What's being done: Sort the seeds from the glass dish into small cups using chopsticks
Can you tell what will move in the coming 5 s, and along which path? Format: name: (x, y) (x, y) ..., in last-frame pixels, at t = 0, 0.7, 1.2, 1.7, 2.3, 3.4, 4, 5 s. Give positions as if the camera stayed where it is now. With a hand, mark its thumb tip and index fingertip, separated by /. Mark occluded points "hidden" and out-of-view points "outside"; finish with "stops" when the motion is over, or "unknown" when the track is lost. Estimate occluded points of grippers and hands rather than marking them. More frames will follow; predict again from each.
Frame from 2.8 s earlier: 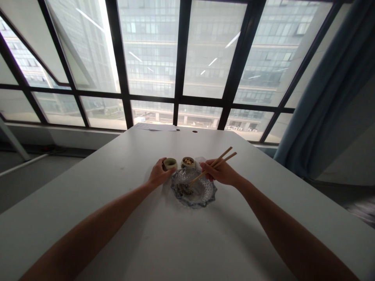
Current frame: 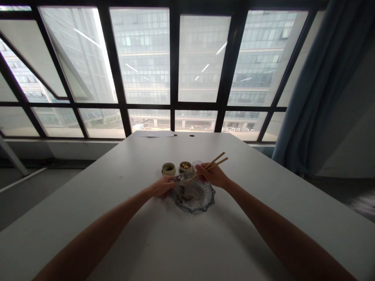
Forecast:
pair of wooden chopsticks: (205, 169) (227, 154) (222, 159) (205, 175) (218, 157) (207, 169) (200, 174) (229, 154)
left hand: (178, 185)/(181, 185) (174, 186)/(181, 182) (174, 186)/(181, 182) (175, 186)/(180, 184) (168, 174)/(168, 167) (170, 178)/(169, 168) (171, 178)/(169, 167) (171, 173)/(170, 167)
right hand: (195, 166)/(198, 176) (218, 145)/(218, 157) (208, 153)/(211, 166) (192, 177)/(199, 184) (211, 149)/(209, 159) (196, 163)/(194, 170) (187, 172)/(190, 182) (218, 147)/(217, 157)

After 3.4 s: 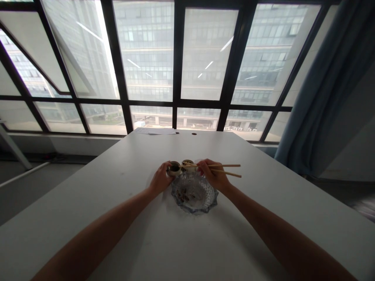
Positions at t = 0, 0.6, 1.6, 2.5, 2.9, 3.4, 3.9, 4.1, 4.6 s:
pair of wooden chopsticks: (211, 168) (204, 173) (234, 153) (236, 155) (239, 152) (208, 173) (208, 172) (209, 170) (204, 173)
right hand: (200, 161)/(198, 169) (190, 170)/(193, 180) (223, 146)/(221, 156) (227, 147)/(224, 158) (230, 144)/(227, 158) (195, 172)/(200, 181) (195, 171)/(199, 180) (197, 167)/(201, 178) (192, 170)/(196, 181)

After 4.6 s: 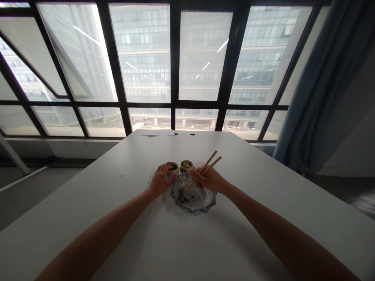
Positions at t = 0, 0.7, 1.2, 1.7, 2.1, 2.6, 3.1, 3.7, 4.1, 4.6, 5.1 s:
pair of wooden chopsticks: (202, 173) (234, 150) (207, 168) (202, 175) (214, 166) (219, 158) (207, 176) (204, 176) (205, 174) (207, 172) (205, 175)
right hand: (189, 171)/(194, 181) (217, 145)/(222, 158) (193, 169)/(198, 179) (190, 174)/(194, 182) (199, 163)/(208, 174) (209, 156)/(217, 167) (190, 177)/(199, 186) (189, 178)/(197, 187) (192, 173)/(202, 184) (196, 165)/(202, 180) (192, 174)/(202, 183)

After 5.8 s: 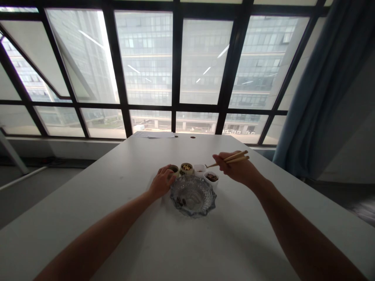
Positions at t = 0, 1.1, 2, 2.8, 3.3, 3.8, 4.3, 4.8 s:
pair of wooden chopsticks: (228, 160) (201, 177) (200, 181) (205, 180) (202, 184) (200, 182) (202, 187) (229, 157)
right hand: (213, 157)/(219, 167) (191, 169)/(197, 184) (188, 176)/(197, 188) (192, 176)/(202, 186) (189, 183)/(201, 191) (186, 178)/(197, 188) (186, 186)/(201, 195) (215, 153)/(224, 164)

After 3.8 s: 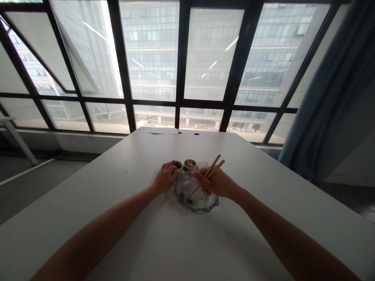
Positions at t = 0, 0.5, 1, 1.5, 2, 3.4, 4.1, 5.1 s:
pair of wooden chopsticks: (205, 178) (207, 184) (236, 154) (231, 158) (206, 175) (207, 176) (204, 181) (204, 173)
left hand: (178, 172)/(178, 169) (177, 172)/(178, 169) (177, 172)/(178, 169) (178, 172)/(178, 169) (178, 172)/(178, 169) (176, 175)/(172, 161) (176, 177)/(174, 163) (176, 177)/(175, 163)
right hand: (191, 174)/(202, 185) (191, 182)/(205, 192) (221, 150)/(229, 161) (217, 150)/(223, 164) (191, 174)/(200, 183) (192, 177)/(200, 187) (189, 185)/(201, 192) (193, 170)/(193, 176)

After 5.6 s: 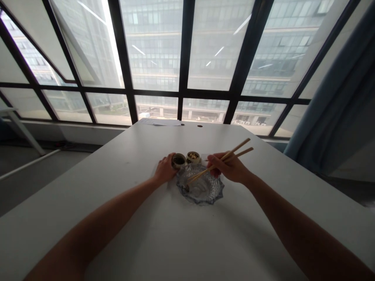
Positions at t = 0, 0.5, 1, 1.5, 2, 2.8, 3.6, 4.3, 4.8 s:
pair of wooden chopsticks: (220, 162) (210, 170) (211, 172) (222, 157) (208, 157) (233, 185) (257, 162) (224, 187) (234, 171)
left hand: (178, 168)/(176, 154) (178, 168)/(176, 154) (178, 167)/(172, 154) (173, 163)/(168, 166) (186, 189)/(184, 178) (189, 195)/(182, 182) (196, 208)/(188, 201) stops
right hand: (207, 156)/(208, 169) (196, 170)/(203, 179) (194, 174)/(206, 183) (213, 149)/(208, 158) (203, 148)/(198, 158) (226, 176)/(220, 185) (248, 153)/(244, 164) (214, 183)/(215, 192) (234, 159)/(226, 168)

